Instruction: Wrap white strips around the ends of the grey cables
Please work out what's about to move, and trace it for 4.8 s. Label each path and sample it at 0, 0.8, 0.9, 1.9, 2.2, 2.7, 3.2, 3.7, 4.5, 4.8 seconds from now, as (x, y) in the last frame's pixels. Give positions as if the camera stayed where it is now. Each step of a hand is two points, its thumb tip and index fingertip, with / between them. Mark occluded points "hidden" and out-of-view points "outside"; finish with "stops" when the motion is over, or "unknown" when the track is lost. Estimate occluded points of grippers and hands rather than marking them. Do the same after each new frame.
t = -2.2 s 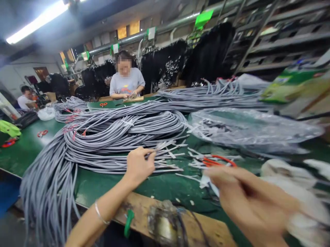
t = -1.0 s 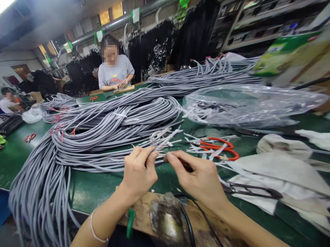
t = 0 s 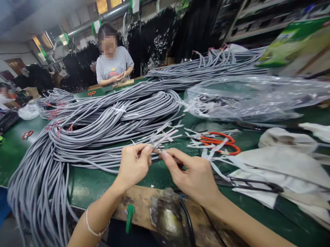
grey cable with stripped end: (153, 150) (147, 151) (147, 149) (149, 154) (151, 156) (158, 159) (151, 149) (154, 150) (159, 153) (158, 152)
thin dark metal pick: (178, 163) hidden hidden (188, 162) (187, 163) hidden hidden hidden hidden hidden
left hand: (152, 145)/(160, 157) (151, 150)/(157, 154) (150, 148)/(158, 151) (157, 149)/(161, 147) (160, 152)/(163, 148) (165, 155)/(170, 154) (151, 147)/(158, 145) (153, 149)/(162, 146) (160, 153)/(163, 150) (158, 153)/(164, 151)
right hand: (164, 151)/(159, 160) (173, 186)/(171, 197) (180, 174)/(170, 179) (173, 151)/(169, 157) (175, 150)/(172, 160) (173, 142)/(180, 158) (169, 147)/(167, 151) (176, 145)/(178, 151) (173, 148)/(180, 148) (167, 151)/(175, 146)

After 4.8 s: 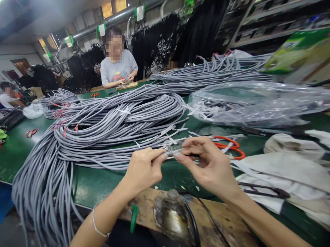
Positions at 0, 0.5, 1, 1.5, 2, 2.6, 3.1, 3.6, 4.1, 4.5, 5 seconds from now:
grey cable with stripped end: (164, 154) (154, 153) (155, 155) (150, 156) (159, 152) (158, 152) (163, 154) (163, 155) (170, 158) (155, 152) (145, 146)
thin dark metal pick: hidden hidden hidden (176, 157) (192, 144) hidden hidden hidden hidden (180, 143) (179, 143)
left hand: (164, 154)/(169, 153) (166, 151)/(168, 146) (168, 146)/(168, 162) (140, 130)/(160, 139) (164, 149)/(162, 158) (161, 150)/(163, 155) (165, 153)/(167, 158) (166, 156)/(174, 152) (162, 164)/(167, 174) (160, 149)/(141, 150) (153, 141)/(136, 147)
right hand: (174, 152)/(181, 148) (177, 155)/(179, 146) (174, 164)/(167, 152) (156, 153)/(168, 145) (175, 138)/(178, 136) (185, 154)/(176, 158) (178, 154)/(176, 162) (181, 149)/(181, 162) unknown

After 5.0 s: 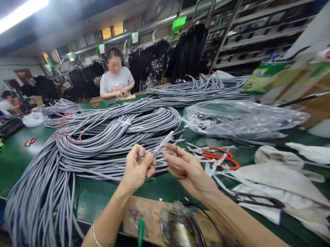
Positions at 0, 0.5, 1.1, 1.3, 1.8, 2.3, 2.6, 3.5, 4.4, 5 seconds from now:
grey cable with stripped end: (151, 156) (163, 159) (161, 157) (158, 157) (163, 162) (164, 162) (155, 158) (156, 167) (149, 157) (194, 149)
thin dark metal pick: (182, 154) (182, 154) (183, 153) (179, 153) (184, 157) (190, 161) (196, 171) hidden (200, 159) (214, 151)
left hand: (159, 152)/(141, 157) (174, 161)/(162, 157) (167, 154)/(162, 156) (166, 155)/(162, 156) (168, 163)/(176, 163) (168, 161)/(157, 141) (164, 152)/(162, 151) (163, 153)/(162, 175) (142, 152)/(145, 163) (203, 155)/(205, 140)
right hand: (164, 154)/(163, 147) (165, 152)/(169, 158) (169, 154)/(173, 161) (167, 154)/(170, 160) (209, 134)/(209, 146) (167, 161)/(165, 161) (166, 163)/(166, 165) (182, 147)/(172, 153) (183, 150)/(180, 157) (196, 148)/(186, 154)

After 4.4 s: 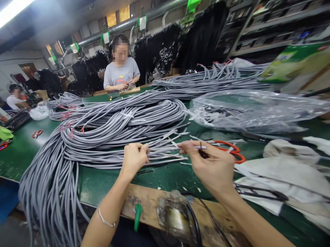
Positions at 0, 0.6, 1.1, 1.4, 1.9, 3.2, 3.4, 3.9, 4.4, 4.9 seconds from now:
grey cable with stripped end: (150, 149) (194, 139) (175, 143) (173, 142) (176, 146) (176, 143) (175, 144) (178, 145) (168, 142) (177, 146)
thin dark metal pick: (201, 150) (216, 141) (203, 132) (188, 144) hidden hidden hidden hidden hidden (211, 152)
left hand: (143, 143)/(146, 154) (203, 145)/(207, 130) (179, 141)/(186, 143) (178, 140)/(183, 142) (183, 142)/(188, 144) (185, 138)/(186, 140) (184, 138)/(185, 140) (178, 144)/(185, 139) (171, 140)/(173, 137) (176, 146)/(183, 156)
right hand: (184, 140)/(180, 148) (197, 138)/(187, 145) (204, 136)/(188, 143) (187, 148)/(179, 156) (185, 148)/(174, 152) (183, 151)/(172, 145) (182, 151)/(172, 145) (180, 149)/(175, 147) (177, 143)/(169, 144) (190, 142)/(180, 144)

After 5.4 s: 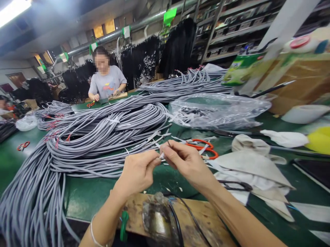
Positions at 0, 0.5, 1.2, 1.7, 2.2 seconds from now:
grey cable with stripped end: (160, 156) (155, 153) (163, 161) (157, 166) (152, 160)
thin dark metal pick: (171, 148) (177, 156) (178, 149) (180, 147) (185, 145)
left hand: (157, 158)/(156, 170) (152, 151)/(156, 159) (165, 158)/(167, 164) (160, 163)/(164, 171) (155, 162)/(162, 158)
right hand: (161, 146)/(167, 159) (157, 151)/(163, 158) (160, 149)/(170, 160) (160, 147)/(169, 159) (162, 146)/(175, 157)

